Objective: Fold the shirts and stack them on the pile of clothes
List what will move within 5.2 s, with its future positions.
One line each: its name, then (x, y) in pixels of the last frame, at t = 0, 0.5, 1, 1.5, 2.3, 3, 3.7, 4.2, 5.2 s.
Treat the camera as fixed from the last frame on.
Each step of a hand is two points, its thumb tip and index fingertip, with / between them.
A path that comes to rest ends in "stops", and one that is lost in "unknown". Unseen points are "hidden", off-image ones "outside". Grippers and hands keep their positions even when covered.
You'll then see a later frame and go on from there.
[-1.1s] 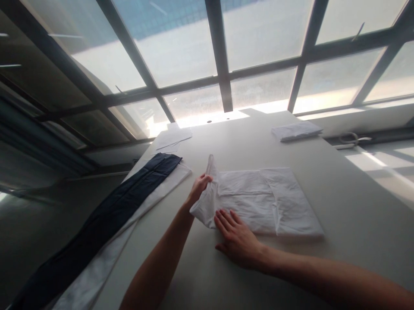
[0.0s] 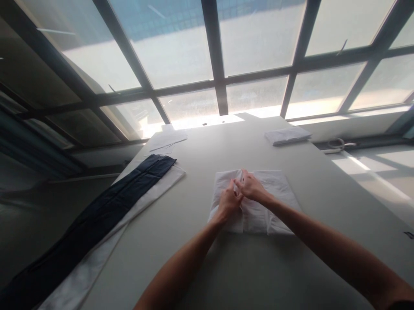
left hand: (243, 193)/(237, 180) (215, 226)/(212, 205) (212, 228)/(222, 218) (223, 235)/(227, 219) (234, 212)/(237, 196) (254, 249)/(260, 222) (251, 215)/(251, 195) (252, 215)/(247, 192) (260, 220)/(256, 197)
right hand: (236, 180)/(241, 171) (240, 182)/(238, 169) (242, 180)/(240, 168) (244, 181)/(238, 167) (217, 188)/(215, 178) (219, 179)/(219, 171) (228, 168)/(221, 164) (291, 191)/(293, 186) (277, 188)/(272, 173)

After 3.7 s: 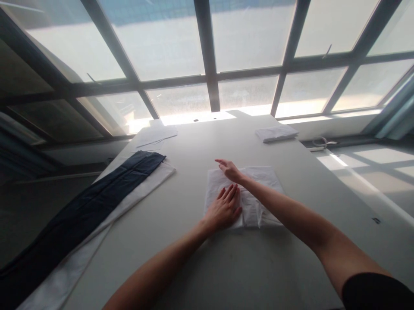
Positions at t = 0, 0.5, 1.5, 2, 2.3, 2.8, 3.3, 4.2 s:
white shirt: (245, 197) (248, 197) (245, 196) (240, 197) (223, 203) (220, 198) (219, 198) (220, 189)
left hand: (241, 210)/(242, 191) (243, 211)/(237, 189) (250, 214)/(246, 193) (242, 205)/(247, 194) (220, 180)/(233, 183) (217, 183)/(228, 185) (208, 190)/(208, 189) (212, 171)/(213, 165)
right hand: (219, 165)/(213, 161) (279, 186)/(281, 182) (266, 183)/(261, 170) (256, 179)/(254, 165) (222, 187)/(222, 178) (229, 205)/(230, 186) (228, 233)/(224, 199) (226, 193)/(232, 180)

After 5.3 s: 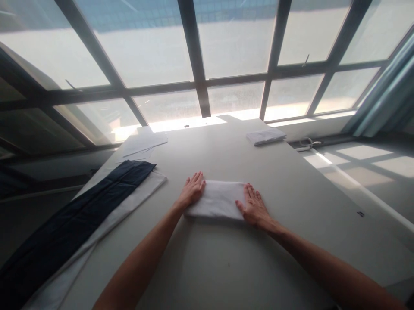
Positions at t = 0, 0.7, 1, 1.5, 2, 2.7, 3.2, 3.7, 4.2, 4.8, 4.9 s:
white shirt: (219, 200) (216, 196) (218, 197) (217, 197) (217, 197) (218, 198) (217, 200) (216, 200) (240, 184) (272, 137) (274, 123)
left hand: (204, 181)/(203, 174) (223, 208)/(237, 197) (223, 206)/(230, 194) (224, 214)/(237, 205) (232, 236)/(243, 218) (206, 182)/(207, 173) (186, 189)/(185, 187) (194, 197)/(197, 197) (223, 196)/(219, 184) (226, 185)/(221, 177) (227, 185)/(222, 177)
right hand: (239, 200)/(244, 186) (248, 186)/(245, 180) (243, 189)/(241, 186) (247, 184)/(243, 188) (228, 206)/(225, 190) (224, 219)/(219, 200) (259, 218)/(252, 206) unknown

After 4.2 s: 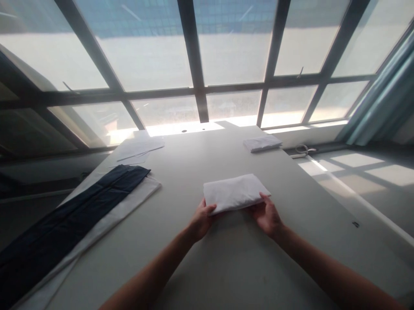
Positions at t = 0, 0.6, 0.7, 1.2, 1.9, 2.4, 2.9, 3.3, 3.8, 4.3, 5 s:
white shirt: (235, 192) (268, 145) (270, 131) (262, 134) (259, 141) stops
navy button-up shirt: (74, 215) (74, 215) (74, 215) (74, 215) (74, 215) (74, 215) (74, 215) (74, 215) (74, 215) (74, 215) outside
left hand: (218, 205)/(215, 192) (222, 193)/(216, 184) (222, 193)/(217, 184) (220, 192)/(218, 184) (222, 191)/(221, 184) (222, 195)/(224, 191) (221, 199)/(222, 198) (222, 201)/(223, 199) (219, 200)/(221, 199) (96, 227)/(89, 214) (48, 259)/(60, 247)
right hand: (258, 193)/(254, 191) (274, 149)/(278, 148) (275, 135)/(278, 134) (269, 136)/(267, 136) (268, 150)/(268, 149) (228, 176)/(226, 175) (215, 190)/(214, 191) stops

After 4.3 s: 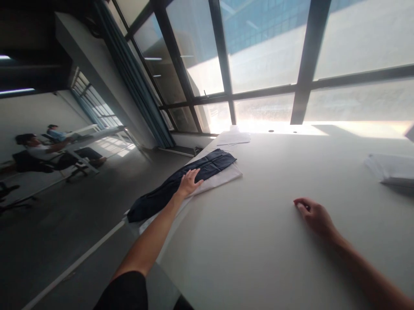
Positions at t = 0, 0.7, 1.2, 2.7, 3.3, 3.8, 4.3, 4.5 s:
navy button-up shirt: (176, 184) (180, 182) hidden (274, 201) (272, 204) (278, 205) (291, 184) (292, 184)
left hand: (203, 181)/(201, 171) (185, 186)/(188, 182) unknown
right hand: (298, 205)/(294, 204) (298, 205)/(293, 204) (298, 205)/(292, 203) (316, 196)/(306, 187) (291, 211)/(282, 193) (283, 212)/(288, 197) (297, 185)/(300, 174) (298, 184)/(302, 175)

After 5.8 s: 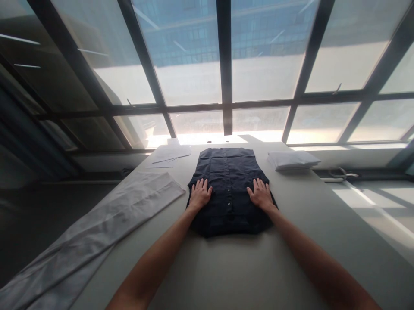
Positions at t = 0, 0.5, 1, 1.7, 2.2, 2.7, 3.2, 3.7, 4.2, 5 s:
left hand: (211, 187)/(208, 180) (215, 193)/(212, 182) (170, 194)/(164, 184) unknown
right hand: (249, 187)/(254, 179) (262, 190)/(262, 181) (293, 192)/(297, 184) (235, 198)/(237, 188) (238, 197)/(238, 188) (238, 198)/(238, 189) (239, 199)/(239, 188) (261, 189)/(264, 180) (240, 201)/(239, 191) (242, 200)/(242, 189)

